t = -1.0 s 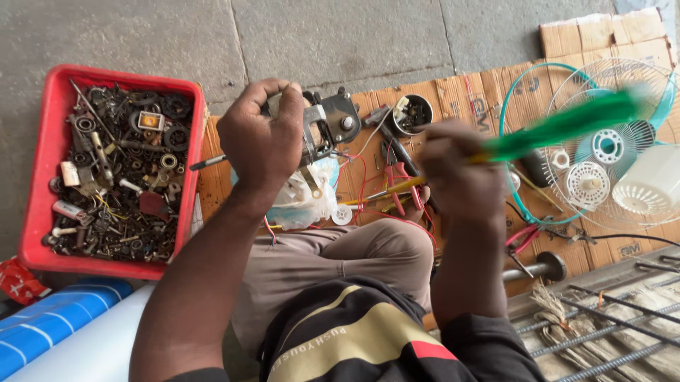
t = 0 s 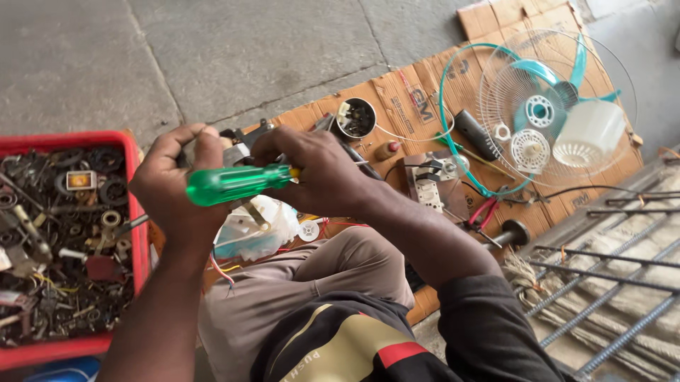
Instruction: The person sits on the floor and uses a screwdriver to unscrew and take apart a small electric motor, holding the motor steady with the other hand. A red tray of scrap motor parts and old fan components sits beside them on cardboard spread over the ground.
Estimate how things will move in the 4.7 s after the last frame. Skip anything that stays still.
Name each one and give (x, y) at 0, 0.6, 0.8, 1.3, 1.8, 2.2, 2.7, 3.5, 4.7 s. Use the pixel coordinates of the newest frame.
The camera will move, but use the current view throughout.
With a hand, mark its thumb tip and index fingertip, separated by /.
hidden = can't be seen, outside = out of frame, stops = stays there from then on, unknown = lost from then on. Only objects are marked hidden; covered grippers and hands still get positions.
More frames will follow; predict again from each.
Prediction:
small metal electric fan motor: (236, 154) (221, 159) (216, 160) (196, 170) (201, 178) (201, 180) (201, 183) (213, 172) (213, 166)
green-handled screwdriver with yellow shaft: (289, 174) (263, 180) (256, 181) (230, 184) (223, 182) (224, 181) (225, 183) (253, 186) (255, 187)
left hand: (209, 129)/(204, 127) (199, 137)/(200, 134) (191, 139)/(192, 136) (179, 139)/(189, 157) (186, 138)/(201, 150) (180, 136)/(191, 144) (181, 143)/(194, 145) (189, 145)/(192, 143) (191, 143)/(189, 138)
right hand: (260, 187)/(258, 155) (246, 193)/(244, 163) (238, 202)/(238, 164) (207, 204)/(210, 170) (207, 201)/(206, 168) (210, 204)/(204, 167) (206, 212)/(211, 170) (232, 205)/(233, 170) (231, 205)/(234, 170)

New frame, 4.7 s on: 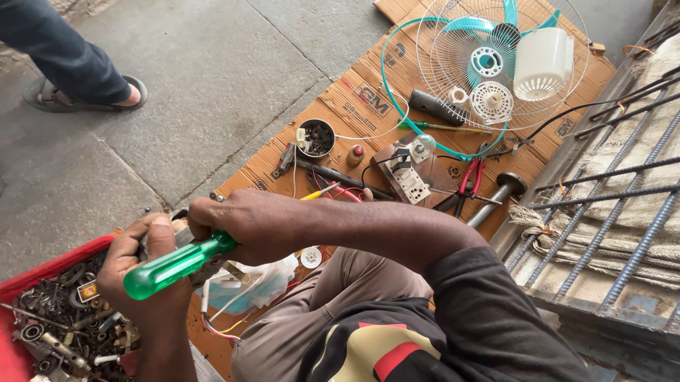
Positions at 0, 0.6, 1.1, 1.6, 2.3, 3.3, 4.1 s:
small metal electric fan motor: (185, 236) (184, 237) (185, 237) (187, 237) (186, 237) (191, 236) (201, 228)
green-handled screwdriver with yellow shaft: (228, 240) (224, 240) (233, 240) (235, 240) (234, 241) (242, 238) (252, 234)
left hand: (159, 223)/(158, 219) (159, 220)/(160, 216) (160, 221)/(160, 217) (160, 222)/(161, 217) (160, 221)/(160, 216) (166, 219)/(167, 213) (174, 215)/(172, 208)
right hand: (213, 264)/(202, 233) (211, 268)/(203, 234) (216, 266)/(208, 233) (218, 264)/(210, 235) (214, 268)/(204, 234) (228, 255)/(208, 226) (231, 251)/(219, 230)

